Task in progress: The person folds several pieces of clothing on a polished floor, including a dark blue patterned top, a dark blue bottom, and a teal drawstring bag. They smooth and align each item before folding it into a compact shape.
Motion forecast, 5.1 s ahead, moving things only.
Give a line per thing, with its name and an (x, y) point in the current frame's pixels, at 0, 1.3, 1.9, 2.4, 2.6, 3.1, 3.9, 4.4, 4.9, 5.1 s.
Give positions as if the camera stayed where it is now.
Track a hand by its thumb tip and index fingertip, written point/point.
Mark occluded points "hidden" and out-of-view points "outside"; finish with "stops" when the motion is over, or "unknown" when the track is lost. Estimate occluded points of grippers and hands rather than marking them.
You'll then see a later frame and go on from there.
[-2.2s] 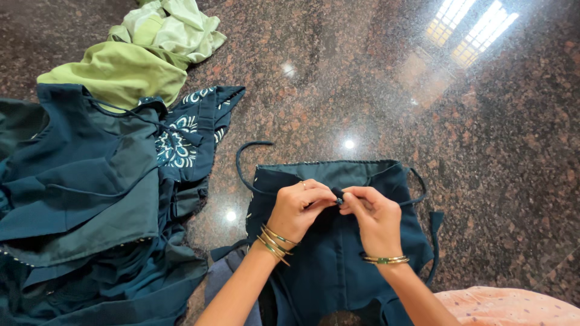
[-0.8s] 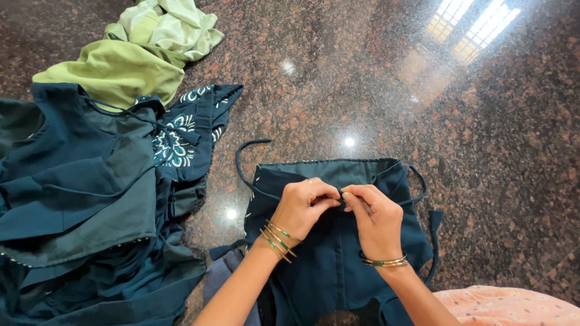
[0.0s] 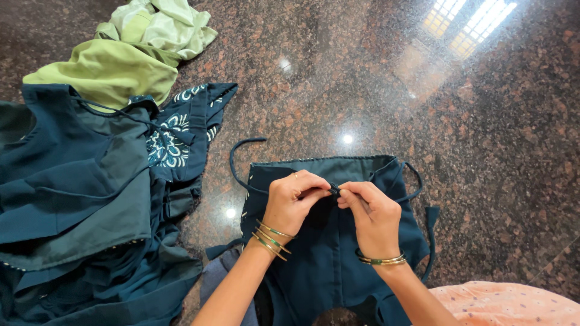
dark teal sleeveless top with white fan pattern and ties: (332, 237) (331, 231) (331, 230) (331, 233) (329, 233) (343, 185) (340, 181) (337, 181) (354, 181) (338, 183)
left hand: (325, 192)/(325, 186) (273, 155)/(268, 144) (258, 190)/(235, 177) (310, 178)/(319, 179) (310, 185)/(305, 182) (277, 164)/(280, 138) (243, 155)/(246, 153) (273, 172)/(253, 155) (297, 196)/(269, 167) (290, 188)/(281, 163)
right hand: (345, 192)/(343, 188) (383, 171)/(393, 139) (388, 204)/(410, 188) (417, 190)/(419, 173) (389, 198)/(380, 176) (406, 175)/(418, 140) (462, 182)/(460, 174) (408, 185)/(427, 174) (420, 171)/(427, 167) (371, 160)/(387, 147)

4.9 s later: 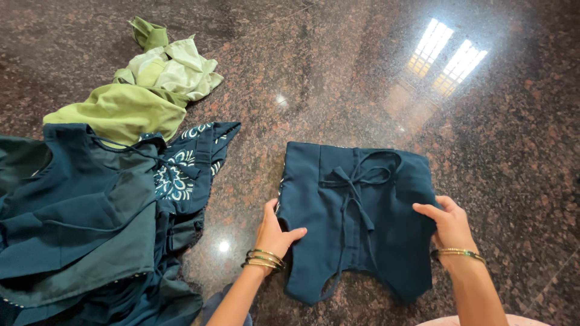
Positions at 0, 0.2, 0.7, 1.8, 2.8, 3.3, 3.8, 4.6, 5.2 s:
dark teal sleeveless top with white fan pattern and ties: (355, 216) (341, 217) (316, 218) (332, 211) (396, 218) outside outside hidden hidden
left hand: (302, 230)/(276, 201) (295, 222)/(287, 198) (286, 211)/(271, 193) (300, 226)/(286, 213) (409, 194)/(400, 164) outside (499, 212)/(508, 182) (190, 199)/(131, 186) (106, 193)/(107, 196)
right hand: (416, 205)/(422, 202) (370, 196)/(384, 184) (338, 216)/(329, 198) (355, 229)/(349, 229) (415, 229)/(406, 219) outside outside (238, 233)/(220, 218) (230, 215)/(229, 216)

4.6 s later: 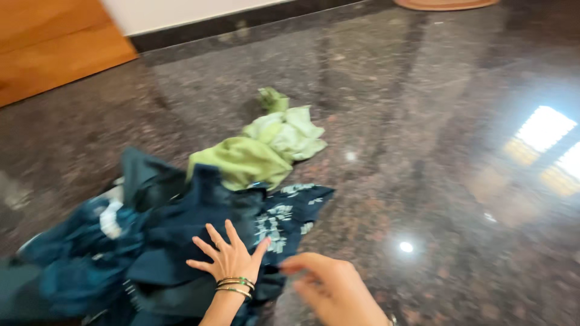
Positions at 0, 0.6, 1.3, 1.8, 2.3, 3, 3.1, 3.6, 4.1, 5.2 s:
dark teal sleeveless top with white fan pattern and grey-green lining: (198, 243) (187, 239) (334, 297) (342, 301) (443, 185) (420, 283) (424, 286) (420, 288) (426, 299) (433, 310)
left hand: (269, 245)/(228, 219) (214, 223)/(212, 224) (317, 285)/(312, 261) (332, 223)/(322, 226) (398, 133)/(396, 135) (357, 282)/(324, 265) (372, 288)/(345, 264) (342, 284)/(343, 272) outside outside
right hand: (312, 297)/(298, 276) (300, 272)/(297, 271) outside (420, 289)/(426, 273) (555, 178)/(569, 161) outside outside outside outside/(519, 324) outside

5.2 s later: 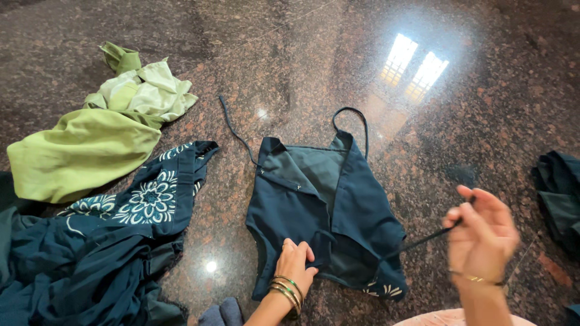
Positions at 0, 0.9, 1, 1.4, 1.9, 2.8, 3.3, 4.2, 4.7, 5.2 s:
dark teal sleeveless top with white fan pattern and grey-green lining: (324, 216) (329, 216) (327, 217) (329, 222) (340, 223) (321, 226) (320, 224) (321, 220) stops
left hand: (315, 272)/(307, 259) (283, 255)/(281, 250) (284, 248)/(276, 249) (330, 260)/(335, 219) (311, 257)/(305, 223) (203, 229)/(227, 229) (237, 275)/(235, 251) (321, 279)/(305, 256) (309, 243)/(303, 240) (308, 238)/(304, 233)
right hand: (467, 212)/(473, 196) (446, 236)/(455, 237) (451, 236)/(457, 235) (386, 215)/(391, 212) (442, 221)/(452, 219) (325, 254)/(326, 229) (327, 261)/(326, 230) (328, 260)/(331, 252) (353, 247)/(355, 244) (345, 248)/(342, 242)

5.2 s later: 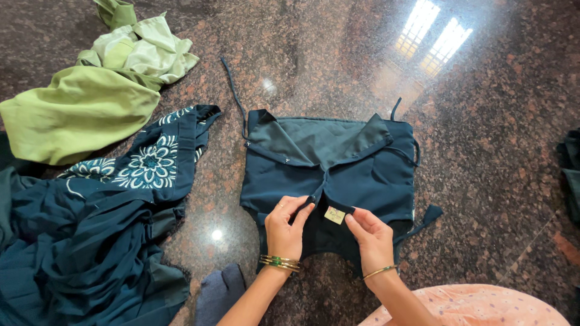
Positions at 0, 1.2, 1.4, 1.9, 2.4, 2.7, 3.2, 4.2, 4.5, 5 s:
left hand: (311, 204)/(308, 198) (321, 216)/(322, 210) (321, 215)/(321, 211) (321, 220)/(321, 212) (321, 224)/(324, 218) (315, 237)/(316, 235) (320, 220)/(316, 213) (321, 226)/(322, 218) (320, 227)/(325, 220) (319, 234)/(323, 223)
right hand: (349, 217)/(346, 211) (336, 221)/(338, 217) (334, 224)/(336, 224) (334, 225)/(335, 222) (337, 225)/(338, 222) (353, 214)/(355, 215) (332, 226)/(331, 223) (337, 225)/(338, 222) stops

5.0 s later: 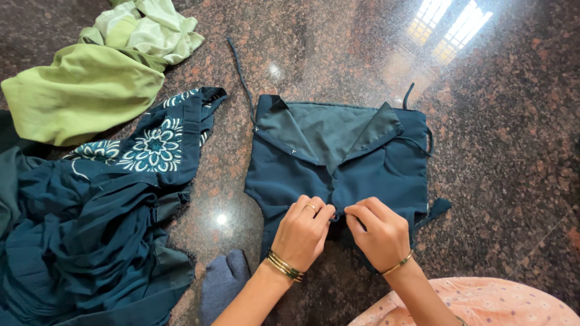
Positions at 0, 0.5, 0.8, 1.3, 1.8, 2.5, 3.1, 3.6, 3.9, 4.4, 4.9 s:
dark teal sleeveless top with white fan pattern and grey-green lining: (335, 176) (334, 207) (333, 213) (332, 206) (332, 206) (312, 218) (320, 223) (323, 223) (324, 224) (322, 225) (320, 214)
left hand: (327, 223)/(331, 212) (309, 268)/(303, 254) (296, 194)/(285, 184) (300, 170)/(322, 135) (324, 215)/(318, 175) (309, 165)/(299, 145) (307, 173)/(310, 166) (308, 173)/(309, 167) (308, 172)/(309, 166) (307, 170)/(306, 165) (294, 156)/(286, 147)
right hand: (349, 213)/(350, 209) (353, 229)/(350, 221) (376, 187)/(385, 163) (351, 195)/(346, 166) (331, 232)/(327, 190) (325, 163)/(327, 142) (326, 164)/(334, 163) (324, 174)/(323, 168) (326, 174)/(325, 169) (324, 174)/(322, 166) (348, 177)/(354, 162)

